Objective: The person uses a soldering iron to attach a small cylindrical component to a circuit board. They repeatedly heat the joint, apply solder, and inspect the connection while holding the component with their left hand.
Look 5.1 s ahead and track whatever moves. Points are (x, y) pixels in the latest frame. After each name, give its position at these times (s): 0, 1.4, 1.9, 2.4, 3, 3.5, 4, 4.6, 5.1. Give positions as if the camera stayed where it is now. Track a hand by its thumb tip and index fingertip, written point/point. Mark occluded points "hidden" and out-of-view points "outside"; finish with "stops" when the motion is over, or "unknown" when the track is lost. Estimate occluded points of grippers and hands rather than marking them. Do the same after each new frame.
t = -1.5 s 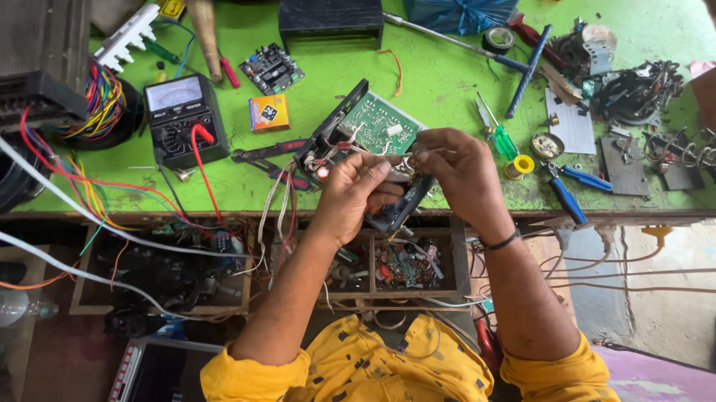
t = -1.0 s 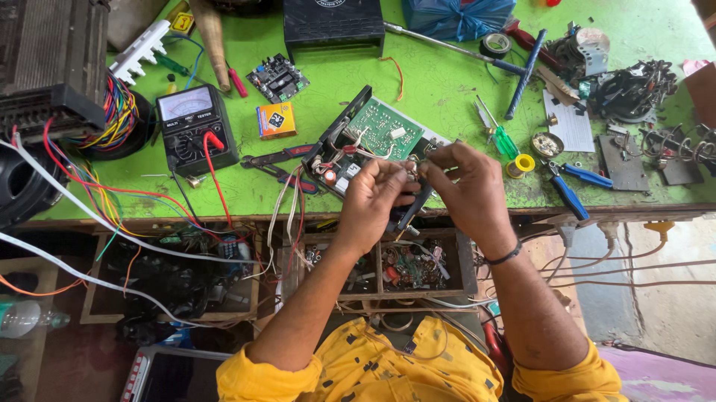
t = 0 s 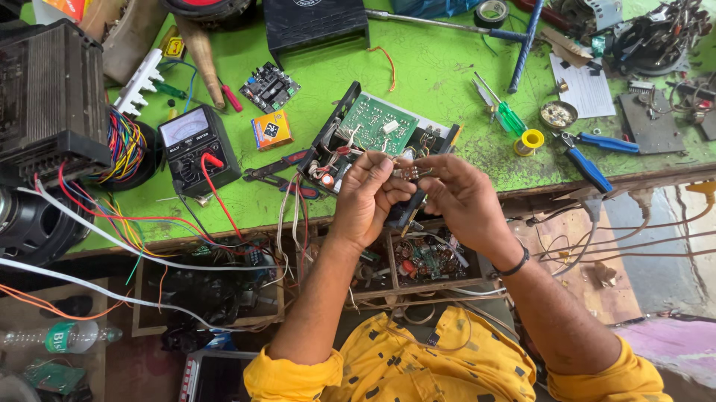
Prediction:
small metal potentiometer with wires: (407, 172) (401, 189) (405, 192) stops
blue-handled soldering iron: hidden hidden hidden hidden (663, 228) (655, 224) (641, 232) (539, 278) (527, 261)
left hand: (386, 161)/(390, 163) (390, 192)/(391, 190) (388, 194)/(392, 193) (395, 193)/(397, 193) (392, 192)/(392, 193) (393, 193)/(392, 192) (397, 191)/(400, 192) stops

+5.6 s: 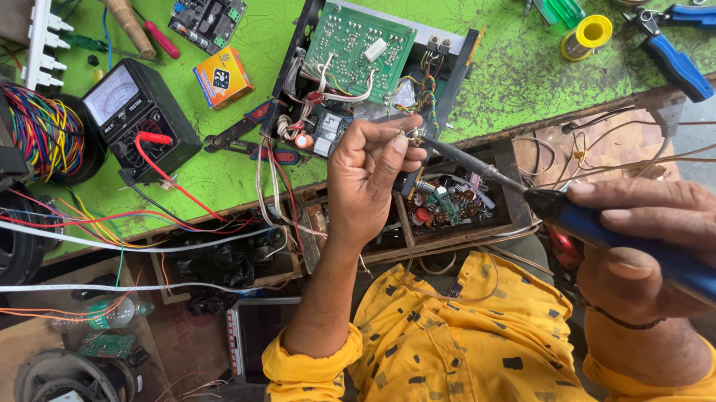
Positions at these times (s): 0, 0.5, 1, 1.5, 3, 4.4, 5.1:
small metal potentiometer with wires: (413, 135) (414, 135) (406, 140) (408, 144) (408, 145) (413, 151) (407, 153)
blue-handled soldering iron: (593, 227) (598, 227) (584, 241) (578, 242) (536, 150) (624, 223) (598, 246)
left hand: (397, 140)/(402, 139) (396, 140)/(400, 139) (390, 147)/(389, 149) (396, 148)/(396, 152) (395, 145)/(396, 147) (398, 154)/(397, 157) (396, 153)/(395, 155)
right hand: (626, 248)/(609, 216) (630, 239)/(616, 210) (611, 255)/(616, 232) (572, 250)/(582, 223) (494, 194)/(480, 172) (548, 236)/(601, 214) (565, 250)/(581, 219)

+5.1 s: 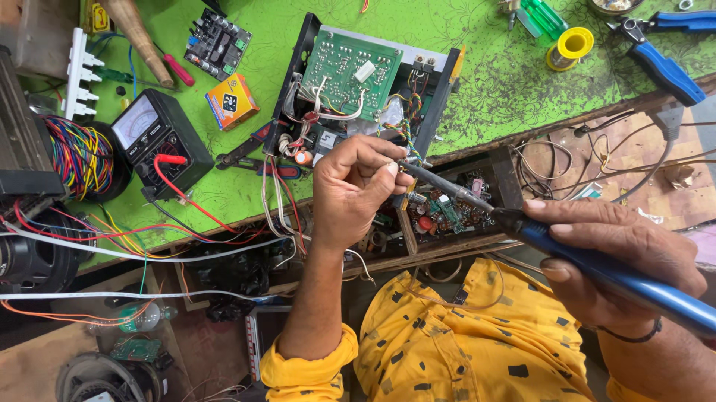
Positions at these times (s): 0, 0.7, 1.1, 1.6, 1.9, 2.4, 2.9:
small metal potentiometer with wires: (401, 165) (400, 164) (405, 165) (363, 136) (378, 129) (446, 120) (445, 94)
blue-handled soldering iron: (565, 251) (564, 249) (610, 236) outside outside outside outside
left hand: (391, 165)/(389, 167) (391, 165)/(389, 166) (390, 166)/(388, 167) (343, 133)/(351, 128) (367, 143)/(367, 87) (454, 140)/(457, 67) (446, 120)/(425, 55)
right hand: (548, 256)/(564, 225) (553, 257)/(571, 222) (633, 253)/(643, 225) outside outside (477, 124)/(464, 106) (476, 93)/(467, 81)

